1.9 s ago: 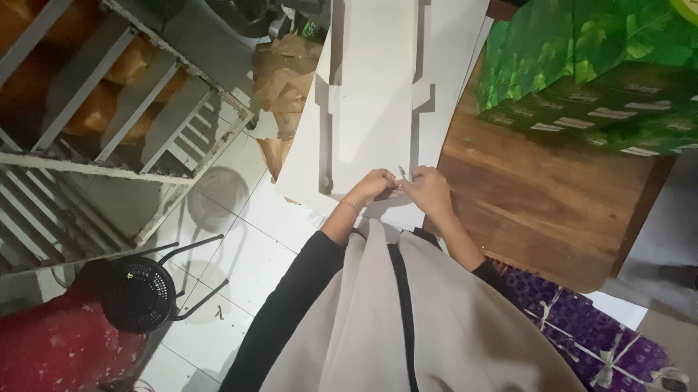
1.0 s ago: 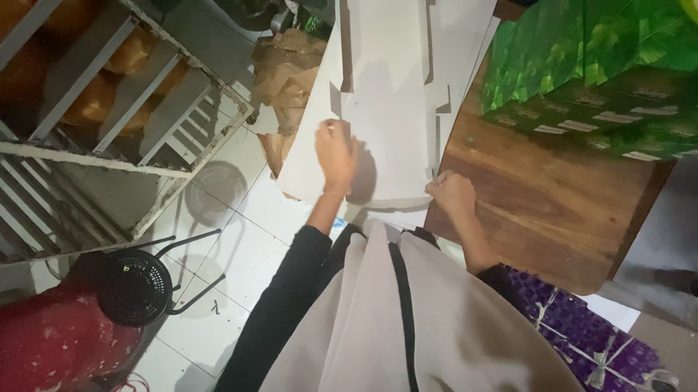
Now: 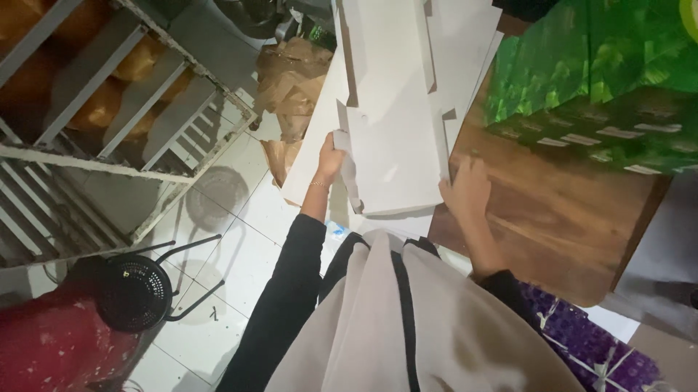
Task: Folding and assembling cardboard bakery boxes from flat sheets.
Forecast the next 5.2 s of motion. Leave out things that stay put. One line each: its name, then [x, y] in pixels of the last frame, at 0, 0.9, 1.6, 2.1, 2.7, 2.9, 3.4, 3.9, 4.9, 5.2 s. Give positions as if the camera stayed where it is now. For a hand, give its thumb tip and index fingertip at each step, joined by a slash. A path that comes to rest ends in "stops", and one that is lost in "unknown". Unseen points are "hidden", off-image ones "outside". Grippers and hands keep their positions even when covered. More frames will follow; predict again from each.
green cardboard bakery box: [390, 111] [315, 130] [332, 102] [336, 98] [344, 111] [342, 114] [343, 120] [345, 125] stops
left hand: [345, 154]/[340, 131] [269, 88]/[277, 80] [327, 10]/outside [378, 118]/[372, 106] [386, 138]/[382, 131] [388, 143]/[383, 135] [390, 147]/[385, 135] [397, 151]/[388, 138] [401, 156]/[397, 142] [396, 154]/[395, 139]
right hand: [445, 179]/[458, 161] [349, 94]/[334, 79] [380, 76]/[388, 55] [405, 116]/[426, 116] [398, 131]/[404, 131] [396, 134]/[401, 135] [399, 136]/[404, 138] [398, 142]/[405, 142] [408, 149]/[408, 138] [403, 147]/[410, 138]

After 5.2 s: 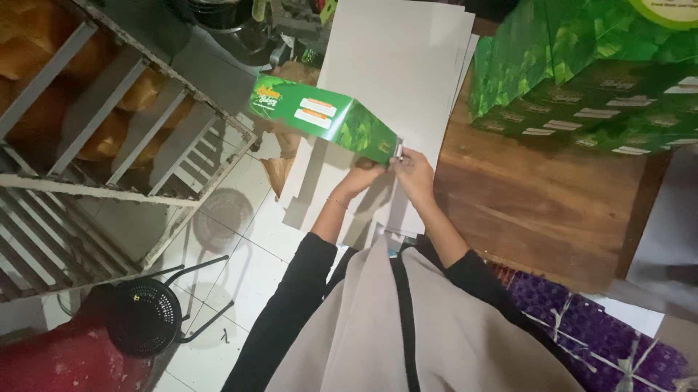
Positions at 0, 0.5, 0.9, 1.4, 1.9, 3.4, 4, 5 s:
green cardboard bakery box: [338, 144] [339, 148] [346, 145] [360, 173] [362, 142] [402, 128] [412, 138] [413, 145]
left hand: [388, 168]/[386, 155] [383, 151]/[383, 140] [377, 151]/[386, 146] [319, 163]/[309, 155] [313, 110]/[295, 93] [323, 173]/[325, 163] [337, 164]/[338, 163] [349, 162]/[345, 162]
right hand: [393, 162]/[400, 152] [393, 168]/[403, 152] [406, 159]/[411, 154] [412, 149]/[416, 147] [418, 141]/[416, 134] [348, 130]/[358, 122] [362, 161]/[372, 143] [364, 165]/[385, 150]

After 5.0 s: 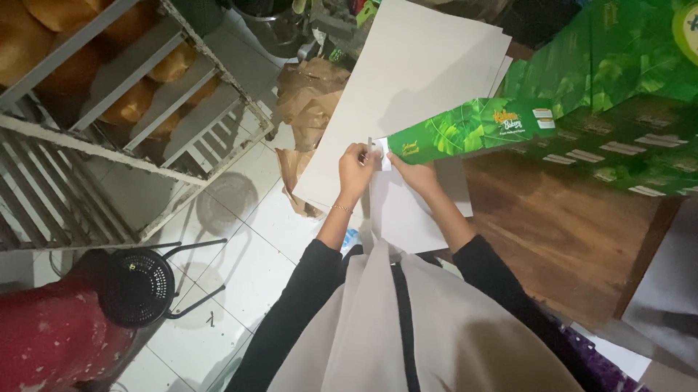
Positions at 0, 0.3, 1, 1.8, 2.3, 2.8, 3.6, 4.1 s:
green cardboard bakery box: [442, 147] [441, 146] [429, 143] [420, 137] [416, 135] [411, 140] [409, 118] [408, 119]
left hand: [377, 155]/[371, 154] [377, 151]/[372, 150] [375, 157]/[363, 136] [362, 150]/[355, 140] [363, 156]/[356, 145] [360, 178]/[358, 170] [366, 160]/[354, 145] [353, 168]/[347, 161]
right hand: [388, 160]/[410, 148] [378, 152]/[403, 146] [391, 149]/[390, 133] [379, 142]/[371, 133] [369, 151]/[372, 150] [371, 150]/[366, 145] [368, 205]/[366, 188] [383, 194]/[386, 183]

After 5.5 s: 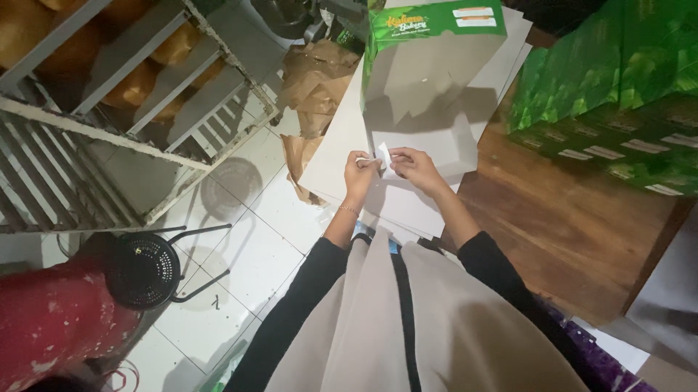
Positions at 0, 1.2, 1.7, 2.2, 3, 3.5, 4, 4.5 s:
green cardboard bakery box: [423, 98] [426, 101] [412, 100] [411, 102] [411, 103] [408, 110] [406, 102] [400, 109]
left hand: [380, 162]/[370, 158] [379, 163]/[370, 157] [376, 168]/[362, 157] [374, 164]/[362, 158] [370, 164]/[361, 162] [366, 165]/[358, 159] [360, 168]/[350, 166] [389, 168]/[376, 150]
right hand: [392, 167]/[390, 151] [389, 163]/[385, 151] [380, 164]/[375, 152] [374, 164]/[376, 158] [376, 171]/[372, 164] [373, 173]/[366, 165] [388, 167]/[379, 161] [442, 166]/[453, 148]

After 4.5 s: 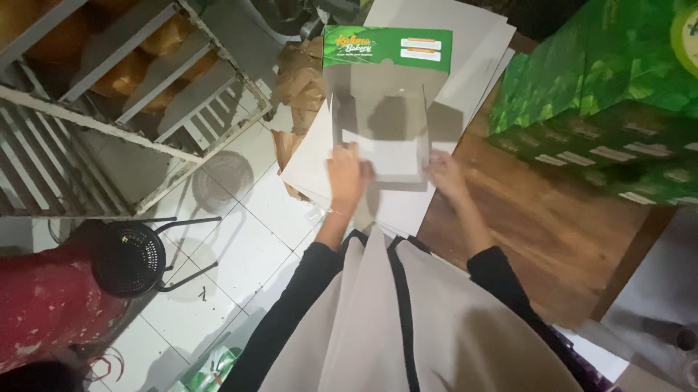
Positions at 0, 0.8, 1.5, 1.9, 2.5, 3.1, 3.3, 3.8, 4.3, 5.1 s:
green cardboard bakery box: [382, 109] [369, 99] [371, 97] [374, 100] [380, 114] [390, 126] [390, 141] [392, 153] stops
left hand: [370, 167]/[356, 148] [397, 169]/[397, 165] [415, 171]/[417, 155] [416, 164]/[417, 163] [391, 154]/[385, 147] [329, 117]/[333, 91] [326, 137]/[343, 100] [362, 140]/[345, 131] [364, 138]/[338, 131] [355, 149]/[346, 136]
right hand: [422, 166]/[434, 149] [410, 163]/[413, 163] [421, 163]/[422, 157] [422, 166]/[432, 165] [423, 169]/[431, 168] [452, 124]/[450, 99] [449, 110]/[433, 100] [430, 148]/[440, 136] [435, 149]/[447, 149] [422, 160]/[433, 153]

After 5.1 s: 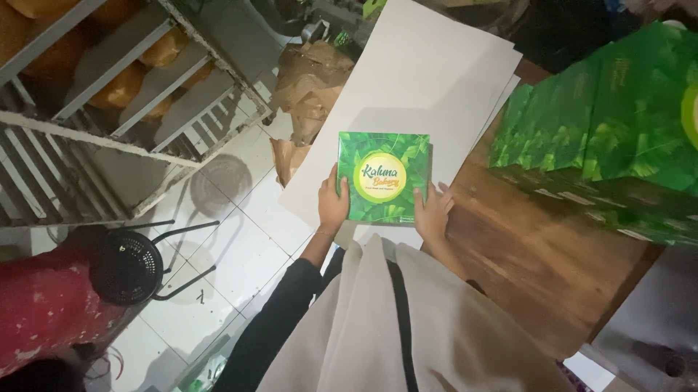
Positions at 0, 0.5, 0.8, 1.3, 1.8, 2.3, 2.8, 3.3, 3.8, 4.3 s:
green cardboard bakery box: [383, 177] [386, 154] [414, 119] [593, 72] outside outside outside outside outside hidden
flat white cardboard sheet: [412, 103] [412, 103] [412, 103] [412, 103] [412, 103] [412, 103] [412, 103] [412, 103] [413, 118] [409, 113]
left hand: [346, 180]/[337, 166] [347, 160]/[330, 137] [351, 156]/[337, 110] [510, 126]/[486, 53] [652, 77]/[610, 25] [652, 93]/[611, 50] [647, 94]/[611, 70] [383, 115]/[391, 110] [319, 167]/[311, 156] [313, 179]/[310, 172]
right hand: [414, 190]/[426, 182] [431, 180]/[444, 164] [485, 175]/[495, 136] outside outside outside outside outside [424, 212]/[453, 201] [419, 212]/[447, 205]

